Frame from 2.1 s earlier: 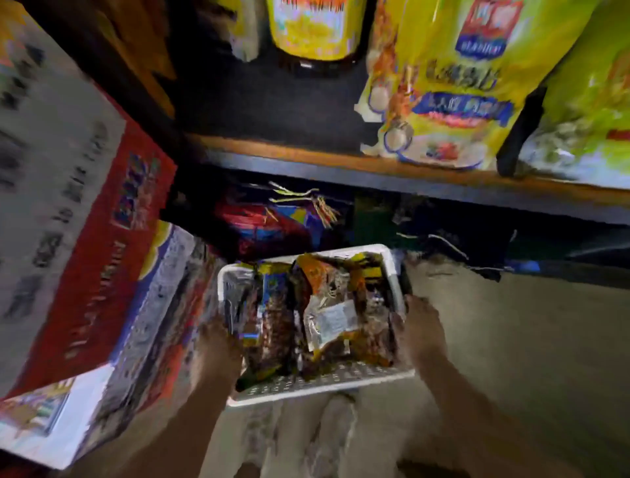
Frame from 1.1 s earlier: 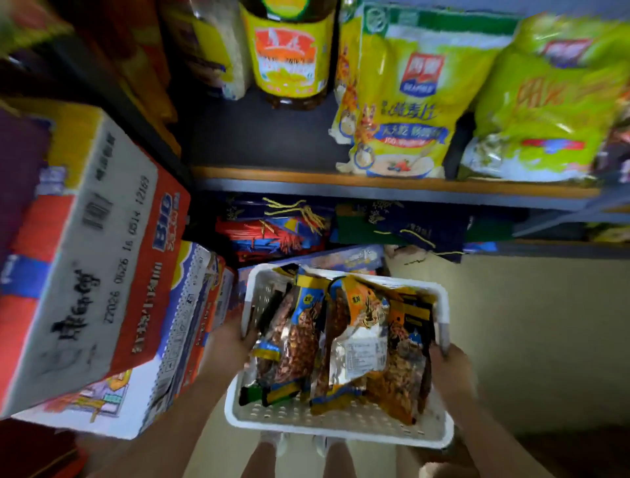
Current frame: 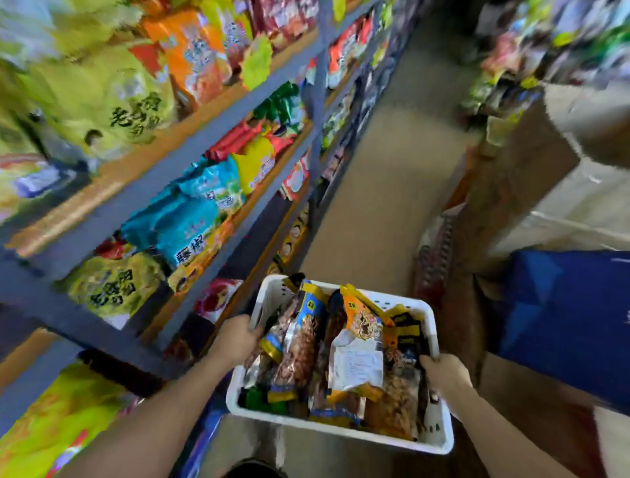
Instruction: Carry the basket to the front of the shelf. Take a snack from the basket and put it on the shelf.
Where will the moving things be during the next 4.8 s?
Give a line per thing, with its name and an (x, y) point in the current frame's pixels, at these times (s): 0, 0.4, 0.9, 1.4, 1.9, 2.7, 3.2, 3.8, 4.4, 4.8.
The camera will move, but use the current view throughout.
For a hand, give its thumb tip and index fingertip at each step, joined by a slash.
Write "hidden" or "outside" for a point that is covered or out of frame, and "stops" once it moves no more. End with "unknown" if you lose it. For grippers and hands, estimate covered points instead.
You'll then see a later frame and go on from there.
white plastic basket: (342, 365) (376, 216) (417, 124) (442, 74) (485, 50) (556, 49) (623, 68) (621, 142) (611, 159) (609, 157)
left hand: (264, 325)/(252, 340) (327, 188)/(319, 194) (375, 117)/(374, 114) (411, 71)/(407, 74) (458, 49)/(454, 52) (547, 46)/(540, 46) (611, 68)/(607, 67) (608, 137)/(608, 133) (603, 152)/(601, 154) (604, 160)/(602, 159)
right hand: (421, 356)/(424, 374) (441, 238)/(440, 249) (459, 146)/(460, 148) (474, 94)/(472, 93) (511, 68)/(510, 67) (569, 72)/(566, 72) outside outside/(627, 158) (622, 174)/(625, 179) (607, 164)/(613, 171)

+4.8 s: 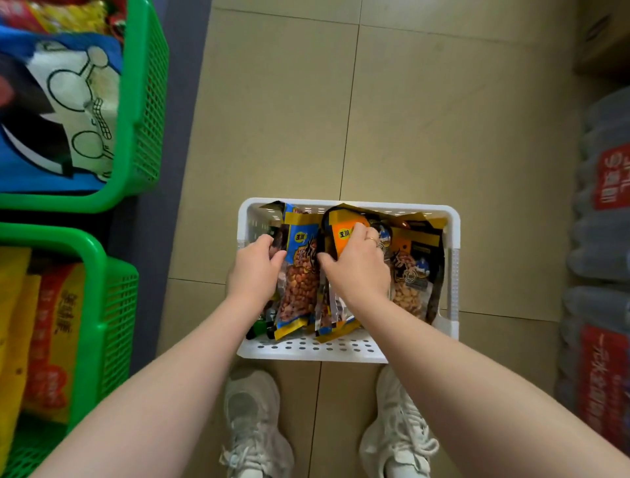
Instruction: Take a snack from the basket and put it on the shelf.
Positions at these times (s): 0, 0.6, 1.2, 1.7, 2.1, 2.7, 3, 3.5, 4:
blue peanut packet: (298, 273) (210, 205) hidden hidden hidden hidden hidden hidden hidden
orange peanut packet: (349, 241) (468, 232) hidden hidden hidden hidden hidden hidden hidden
left hand: (282, 247)/(276, 252) (141, 226)/(116, 262) unknown
right hand: (324, 250)/(357, 229) (560, 191)/(513, 212) unknown

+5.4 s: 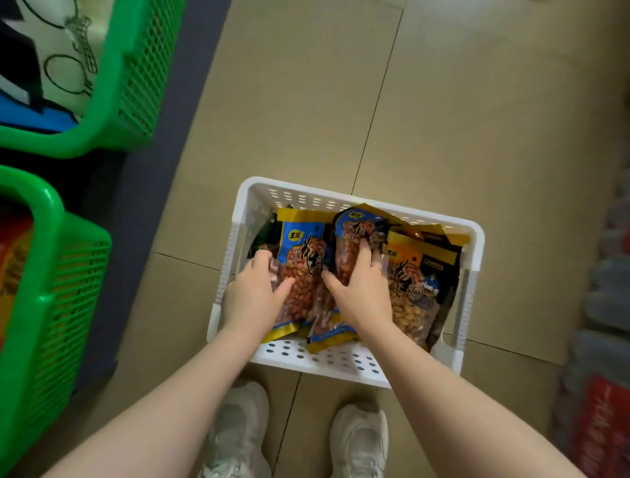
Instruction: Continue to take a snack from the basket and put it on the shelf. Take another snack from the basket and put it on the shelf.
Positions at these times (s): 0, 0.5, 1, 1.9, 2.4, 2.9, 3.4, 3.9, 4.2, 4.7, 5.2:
blue peanut packet: (298, 271) (319, 283) hidden hidden hidden hidden hidden hidden hidden hidden hidden
blue peanut packet: (354, 251) (403, 294) hidden hidden hidden hidden hidden hidden hidden hidden hidden
left hand: (291, 272)/(272, 261) (300, 295)/(293, 302) unknown
right hand: (324, 269)/(365, 235) (403, 305)/(411, 292) unknown

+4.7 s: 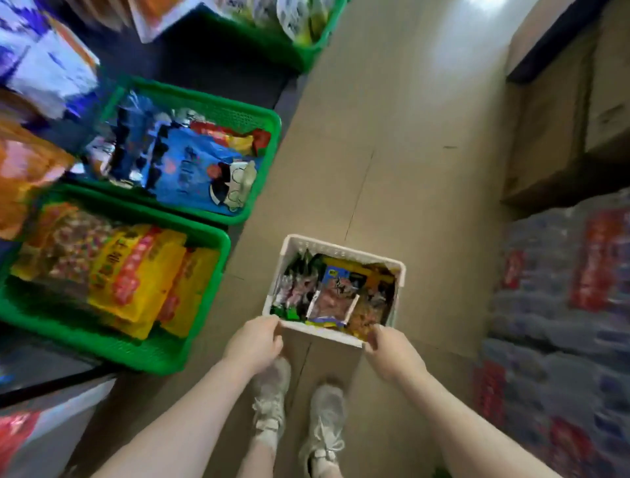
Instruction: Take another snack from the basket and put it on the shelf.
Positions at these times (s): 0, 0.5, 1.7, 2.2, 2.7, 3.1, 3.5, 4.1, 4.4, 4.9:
blue peanut packet: (336, 295) (336, 295) (349, 313) (344, 310) (354, 277) (267, 110) hidden hidden hidden hidden
green peanut packet: (300, 286) (300, 286) (307, 292) (305, 296) (302, 276) (12, 326) hidden hidden hidden hidden
left hand: (280, 331)/(279, 324) (292, 289)/(291, 274) (307, 287)/(299, 280) (307, 269)/(302, 276) (285, 256)/(277, 272) outside unknown
right hand: (364, 338)/(370, 343) (309, 280)/(342, 273) (353, 296)/(363, 292) (349, 296)/(352, 293) (361, 279)/(357, 273) (266, 85)/(253, 72) unknown

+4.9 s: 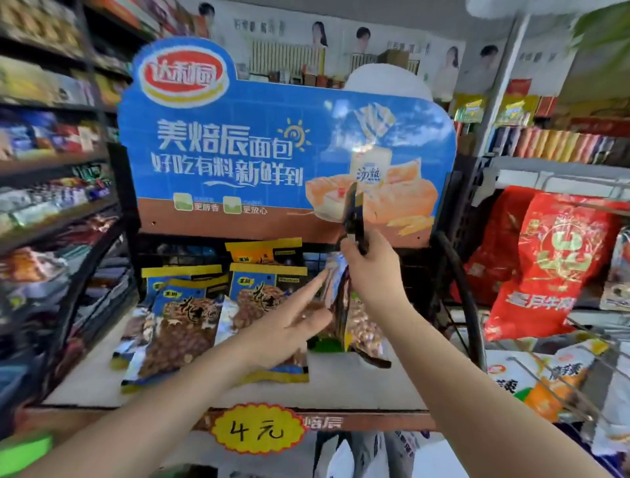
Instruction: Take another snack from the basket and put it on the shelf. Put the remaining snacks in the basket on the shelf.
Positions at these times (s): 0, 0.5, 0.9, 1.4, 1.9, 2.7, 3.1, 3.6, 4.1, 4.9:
blue peanut packet: (264, 313) (264, 313) (270, 323) (251, 309) (170, 310) (134, 318) stops
blue peanut packet: (345, 266) (171, 312) (143, 316) (156, 309) (94, 373) stops
left hand: (334, 302)/(333, 263) (152, 320)/(147, 295) (157, 345)/(172, 306) (163, 371)/(178, 303) (22, 357)/(53, 343) outside outside outside outside outside
right hand: (345, 235)/(345, 242) (205, 290)/(200, 296) (270, 321)/(314, 303) (283, 284)/(280, 301) (211, 290)/(218, 293) outside unknown

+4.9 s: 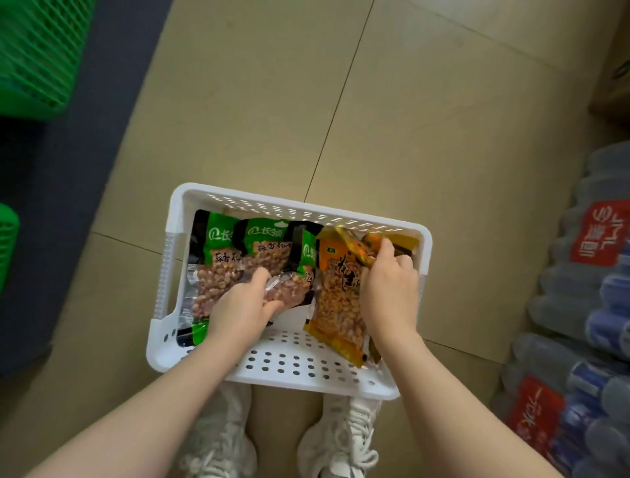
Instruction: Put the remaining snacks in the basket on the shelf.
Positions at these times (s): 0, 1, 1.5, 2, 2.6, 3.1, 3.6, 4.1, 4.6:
green peanut packet: (290, 281) (242, 287) hidden hidden hidden hidden hidden hidden hidden
pair of orange peanut packets: (346, 291) (335, 309) hidden hidden hidden hidden hidden hidden hidden
left hand: (283, 294)/(268, 280) (211, 309)/(192, 295) unknown
right hand: (379, 270)/(380, 245) (345, 289)/(340, 303) unknown

